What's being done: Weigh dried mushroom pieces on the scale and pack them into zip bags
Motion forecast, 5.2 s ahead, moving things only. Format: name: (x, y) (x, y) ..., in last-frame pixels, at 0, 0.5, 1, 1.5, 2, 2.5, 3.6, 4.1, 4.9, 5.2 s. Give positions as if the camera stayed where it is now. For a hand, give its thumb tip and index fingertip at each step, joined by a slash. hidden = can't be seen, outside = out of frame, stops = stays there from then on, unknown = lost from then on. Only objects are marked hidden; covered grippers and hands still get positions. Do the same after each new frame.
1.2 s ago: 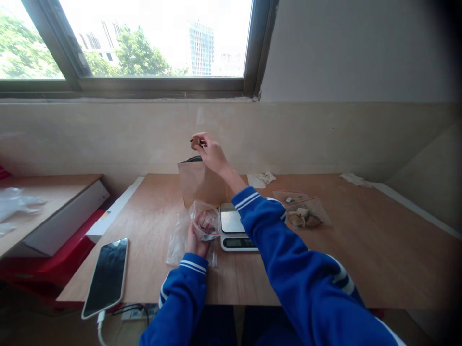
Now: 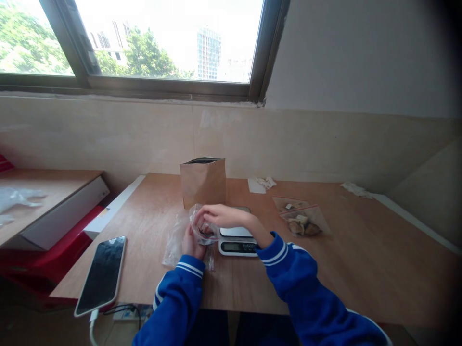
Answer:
clear zip bag with red seal: (204, 225) (204, 232) (209, 216) (205, 213) (205, 212) (201, 207) (210, 215) (207, 213) (204, 214) (203, 216)
brown dried mushroom pieces: (205, 228) (208, 233) (219, 200) (210, 151) (210, 160) hidden hidden hidden hidden hidden
dark dried mushroom pieces: hidden hidden (215, 235) (206, 230) (208, 228) (207, 227) (219, 219) stops
left hand: (195, 221)/(201, 215) (195, 222)/(202, 217) (202, 225)/(206, 212) (200, 223)/(205, 213) (204, 232)/(202, 211) (202, 228)/(199, 209) (205, 224)/(203, 225) (200, 224)/(200, 219) (203, 224)/(203, 218) (202, 225)/(199, 221)
right hand: (200, 213)/(195, 215) (202, 246)/(200, 235) (211, 208)/(210, 199) (209, 155)/(204, 148) (208, 161)/(204, 154) (218, 199)/(216, 203) (206, 225)/(206, 222) (207, 220)/(206, 216) (205, 221)/(204, 221) (215, 208)/(216, 209)

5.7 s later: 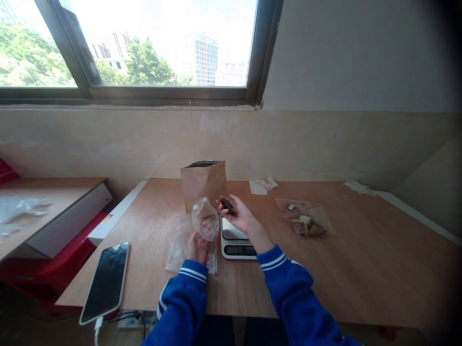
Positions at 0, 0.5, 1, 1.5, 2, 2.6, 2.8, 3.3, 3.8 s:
clear zip bag with red seal: (205, 218) (205, 219) (205, 220) (205, 220) (207, 221) (224, 219) (217, 228) (203, 222) (191, 228)
dark dried mushroom pieces: (227, 206) (200, 146) (208, 156) (205, 168) hidden hidden hidden hidden hidden
left hand: (200, 229)/(201, 225) (199, 229)/(201, 225) (199, 229)/(201, 225) (199, 229)/(201, 225) (204, 229)/(203, 224) (212, 236)/(208, 231) (209, 239)/(204, 239) (197, 234)/(191, 232) (183, 234)/(173, 228)
right hand: (227, 198)/(223, 200) (198, 147)/(194, 148) (202, 156)/(199, 155) (202, 167)/(196, 168) (209, 191)/(207, 182) (229, 238)/(231, 220) (227, 251)/(232, 233) (264, 234)/(260, 228) (281, 231)/(278, 224)

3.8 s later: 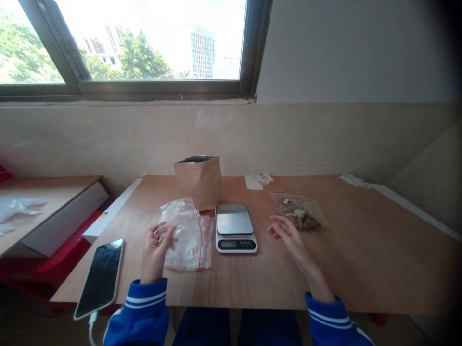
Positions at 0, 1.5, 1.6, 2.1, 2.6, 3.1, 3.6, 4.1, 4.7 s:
clear zip bag with red seal: (182, 225) (184, 250) (184, 250) (184, 250) (184, 250) (184, 250) (184, 250) (184, 250) hidden
clear zip bag with red seal: (305, 215) (235, 249) (230, 247) (233, 244) (228, 241) (234, 246) (222, 247) (207, 226) (194, 226)
cream and dark dried mushroom pieces: hidden hidden hidden hidden hidden (226, 243) (216, 246) (201, 228) hidden
left hand: (175, 231)/(165, 225) (230, 240)/(225, 255) (233, 245)/(228, 258) (242, 257)/(241, 270) (235, 248)/(236, 260) (212, 246)/(208, 263) (207, 241)/(223, 238) (197, 224)/(205, 220) (195, 228)/(200, 226)
right hand: (273, 225)/(270, 219) (254, 254)/(243, 242) (255, 251)/(244, 246) (242, 251)/(232, 256) (232, 259)/(221, 254) (260, 239)/(263, 257) (250, 234)/(248, 249) (214, 231)/(208, 227) unknown

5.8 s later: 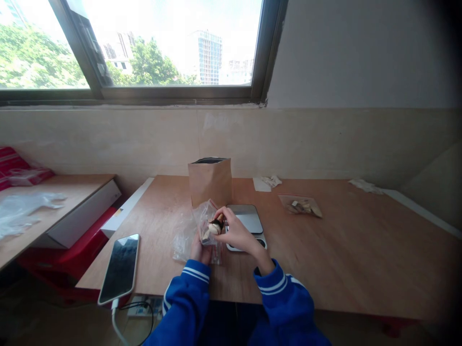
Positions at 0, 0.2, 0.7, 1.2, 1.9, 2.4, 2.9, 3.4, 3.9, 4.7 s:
cream and dark dried mushroom pieces: (216, 226) (224, 211) (205, 157) (204, 158) hidden hidden hidden hidden hidden hidden
pale dried mushroom slices: (206, 235) (205, 236) (203, 233) (203, 233) (202, 234) (208, 233) (213, 226) (215, 225) (218, 220) (217, 151)
left hand: (205, 225)/(210, 222) (203, 227)/(207, 223) (199, 230)/(199, 221) unknown
right hand: (214, 236)/(216, 221) (218, 215)/(226, 204) (204, 161)/(207, 150) (200, 160)/(205, 154) (205, 161)/(209, 168) (214, 209)/(210, 211) (212, 233)/(209, 227) (214, 227)/(215, 227) (214, 231)/(215, 224) (214, 152)/(213, 150)

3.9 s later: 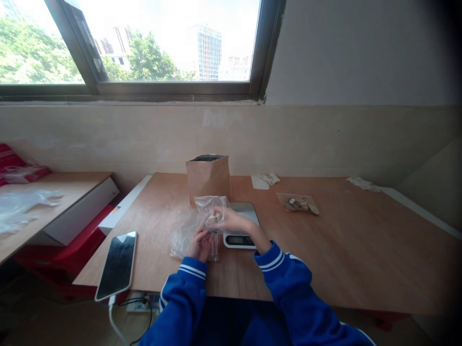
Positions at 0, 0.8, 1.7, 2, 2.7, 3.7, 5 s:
clear zip bag with red seal: (212, 214) (201, 212) (200, 212) (201, 212) (224, 220) (217, 229) (202, 231)
pale dried mushroom slices: (214, 216) (214, 148) (214, 154) hidden hidden hidden hidden
left hand: (208, 230)/(207, 218) (203, 231)/(198, 214) (204, 231)/(198, 213) (203, 230)/(197, 213) (211, 238)/(215, 224) (197, 216)/(201, 219) (205, 231)/(201, 220)
right hand: (211, 228)/(212, 221) (211, 149)/(210, 146) (213, 159)/(215, 154) (214, 158)/(215, 151) (232, 194)/(229, 204) (233, 215)/(220, 219) unknown

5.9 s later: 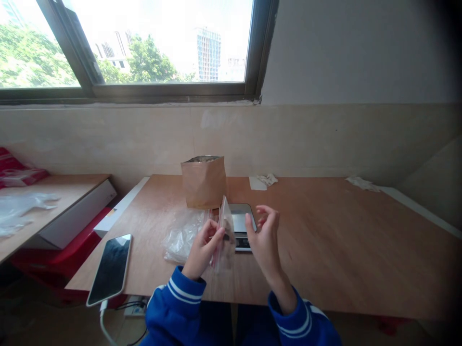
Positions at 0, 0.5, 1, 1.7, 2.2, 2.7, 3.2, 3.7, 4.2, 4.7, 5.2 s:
clear zip bag with red seal: (224, 235) (225, 237) (225, 232) (208, 226) (211, 234) (203, 232) (201, 223) (195, 225) stops
tan dried mushroom pieces: hidden hidden hidden hidden hidden (231, 224) (228, 228) (228, 183) (209, 157) (207, 158) (208, 141)
left hand: (225, 229)/(221, 236) (223, 230)/(226, 235) (209, 225)/(206, 238) (197, 227)/(211, 222) (195, 228)/(205, 225) (192, 228)/(202, 223) (203, 235)/(199, 217) (203, 236)/(198, 228) stops
right hand: (246, 217)/(252, 212) (223, 238)/(224, 245) (241, 229)/(249, 241) (226, 221)/(227, 224) (208, 230)/(210, 218) (229, 217)/(228, 214) (220, 228)/(218, 234) (227, 184)/(227, 185) (209, 158)/(210, 158) (205, 157)/(212, 166) (211, 145)/(207, 139)

